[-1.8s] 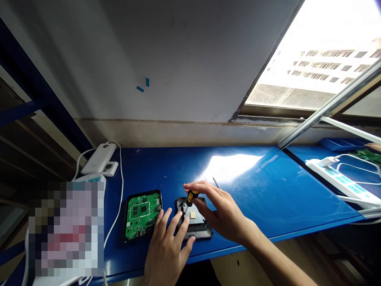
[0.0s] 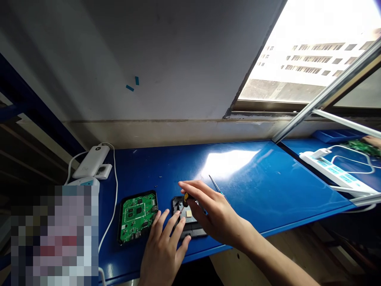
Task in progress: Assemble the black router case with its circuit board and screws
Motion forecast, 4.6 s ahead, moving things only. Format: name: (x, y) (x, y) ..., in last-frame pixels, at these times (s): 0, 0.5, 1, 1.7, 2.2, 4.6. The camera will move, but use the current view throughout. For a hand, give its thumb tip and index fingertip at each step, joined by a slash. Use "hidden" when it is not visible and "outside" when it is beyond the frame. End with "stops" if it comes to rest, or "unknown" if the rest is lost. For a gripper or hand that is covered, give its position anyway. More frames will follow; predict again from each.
green circuit board: (138, 216) (138, 216) (138, 216) (138, 216) (138, 216) (180, 219)
black router case shell: (138, 218) (138, 218) (138, 218) (138, 218) (138, 218) (182, 222)
black and yellow screwdriver: (185, 199) (184, 199) (184, 199) (183, 201) (187, 199) (206, 171)
left hand: (186, 231)/(187, 218) (186, 232)/(186, 218) (186, 231)/(186, 218) (185, 231)/(186, 219) (183, 233)/(185, 218) (174, 234)/(167, 216)
right hand: (191, 201)/(178, 184) (190, 200)/(177, 184) (184, 201)/(175, 191) (181, 203)/(175, 194) (188, 201)/(183, 186) (199, 167)/(197, 162)

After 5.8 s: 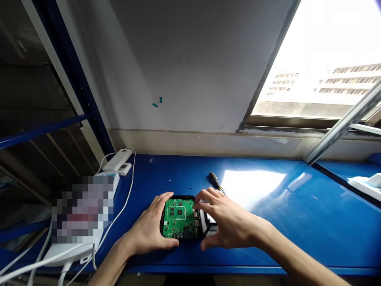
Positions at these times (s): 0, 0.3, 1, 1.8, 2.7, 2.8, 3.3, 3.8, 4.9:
green circuit board: (180, 218) (178, 222) (174, 222) (172, 220) (201, 181) (202, 181) (200, 187) (196, 186) (196, 184)
left hand: (175, 243)/(173, 194) (175, 243)/(173, 196) (176, 248)/(172, 194) (174, 248)/(171, 197) (181, 208)/(175, 172) (181, 207)/(176, 172) (178, 204)/(177, 170) (179, 206)/(177, 173) (182, 205)/(179, 170)
right hand: (200, 250)/(193, 211) (201, 246)/(195, 217) (208, 250)/(197, 219) (201, 227)/(185, 203) (205, 199)/(201, 173) (206, 199)/(201, 173) (208, 199)/(200, 178) (201, 209)/(195, 172) (200, 203)/(198, 169)

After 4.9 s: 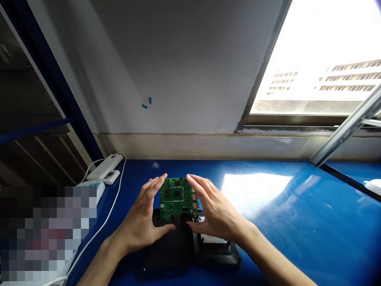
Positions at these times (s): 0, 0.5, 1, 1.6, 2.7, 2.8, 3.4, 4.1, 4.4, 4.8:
green circuit board: (179, 199) (187, 198) (175, 200) (180, 191) (180, 196) stops
left hand: (171, 220)/(165, 179) (180, 210)/(183, 177) (181, 226)/(169, 168) (177, 207)/(167, 168) (178, 210)/(176, 175) (178, 210)/(176, 176) (178, 213)/(177, 176) (179, 212)/(178, 176) (178, 212)/(178, 177) (181, 209)/(182, 179)
right hand: (192, 217)/(187, 177) (191, 217)/(189, 176) (187, 230)/(193, 174) (192, 209)/(197, 167) (194, 212)/(189, 178) (194, 213)/(189, 181) (194, 212)/(191, 193) (193, 213)/(190, 190) (193, 213)/(190, 192) (192, 212)/(186, 190)

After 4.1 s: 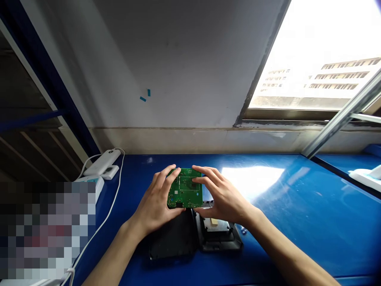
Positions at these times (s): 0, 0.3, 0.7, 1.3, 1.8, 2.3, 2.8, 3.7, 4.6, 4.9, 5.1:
green circuit board: (185, 188) (185, 189) (185, 188) (179, 190) (182, 195) (182, 204) (176, 223) (171, 229) stops
left hand: (182, 204)/(181, 169) (181, 205)/(181, 170) (184, 202)/(186, 172) (188, 206)/(163, 160) (183, 220)/(170, 162) (156, 243)/(145, 180) (163, 258)/(151, 198) (167, 269)/(152, 200) (166, 261)/(152, 201) stops
right hand: (197, 205)/(193, 182) (197, 205)/(194, 185) (196, 204)/(190, 183) (194, 207)/(196, 171) (193, 213)/(190, 191) (195, 212)/(191, 183) (193, 228)/(185, 200) (192, 229)/(180, 203) (192, 227)/(180, 201) (191, 230)/(180, 206) (191, 231)/(181, 211)

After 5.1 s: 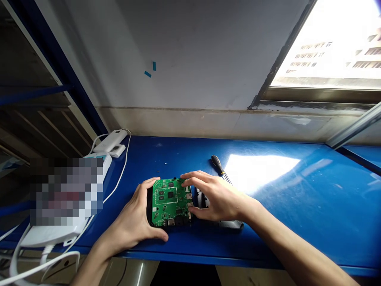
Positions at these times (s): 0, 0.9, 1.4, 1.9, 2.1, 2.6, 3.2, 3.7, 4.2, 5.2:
green circuit board: (171, 202) (170, 205) (170, 206) (188, 204) (188, 204) (188, 204) (188, 204) (188, 204) (188, 204) hidden
black router case shell: (168, 205) (171, 205) (171, 205) (174, 216) stops
black router cover with label: (217, 208) (217, 208) (217, 208) (217, 208) (217, 208) (217, 208) (220, 210) (201, 180) (180, 185) (172, 201)
left hand: (168, 231)/(158, 180) (168, 227)/(166, 191) (166, 224)/(167, 189) (167, 218)/(164, 183) (166, 216)/(163, 182) (180, 223)/(172, 182) (229, 240)/(228, 181) (207, 203)/(202, 146) (179, 206)/(165, 155) (155, 222)/(159, 174)
right hand: (192, 207)/(183, 189) (218, 153)/(217, 153) (214, 161)/(215, 157) (215, 163)/(216, 157) (216, 163)/(216, 157) (215, 163)/(215, 157) (216, 163)/(216, 157) (214, 164)/(207, 153) (192, 224)/(189, 174) (189, 229)/(178, 176)

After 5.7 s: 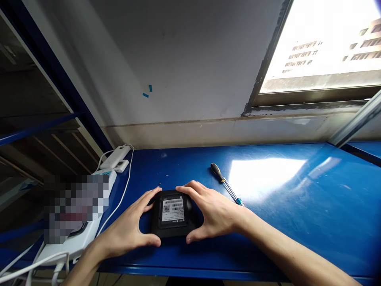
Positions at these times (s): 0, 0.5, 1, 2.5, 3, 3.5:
left hand: (158, 240)/(159, 188) (161, 238)/(161, 190) (162, 235)/(161, 190) (171, 242)/(170, 199) (177, 235)/(170, 201) (177, 234)/(170, 201)
right hand: (188, 244)/(176, 187) (189, 250)/(176, 189) (186, 243)/(176, 191) (186, 213)/(182, 183) (211, 168)/(215, 163) (211, 169)/(215, 169)

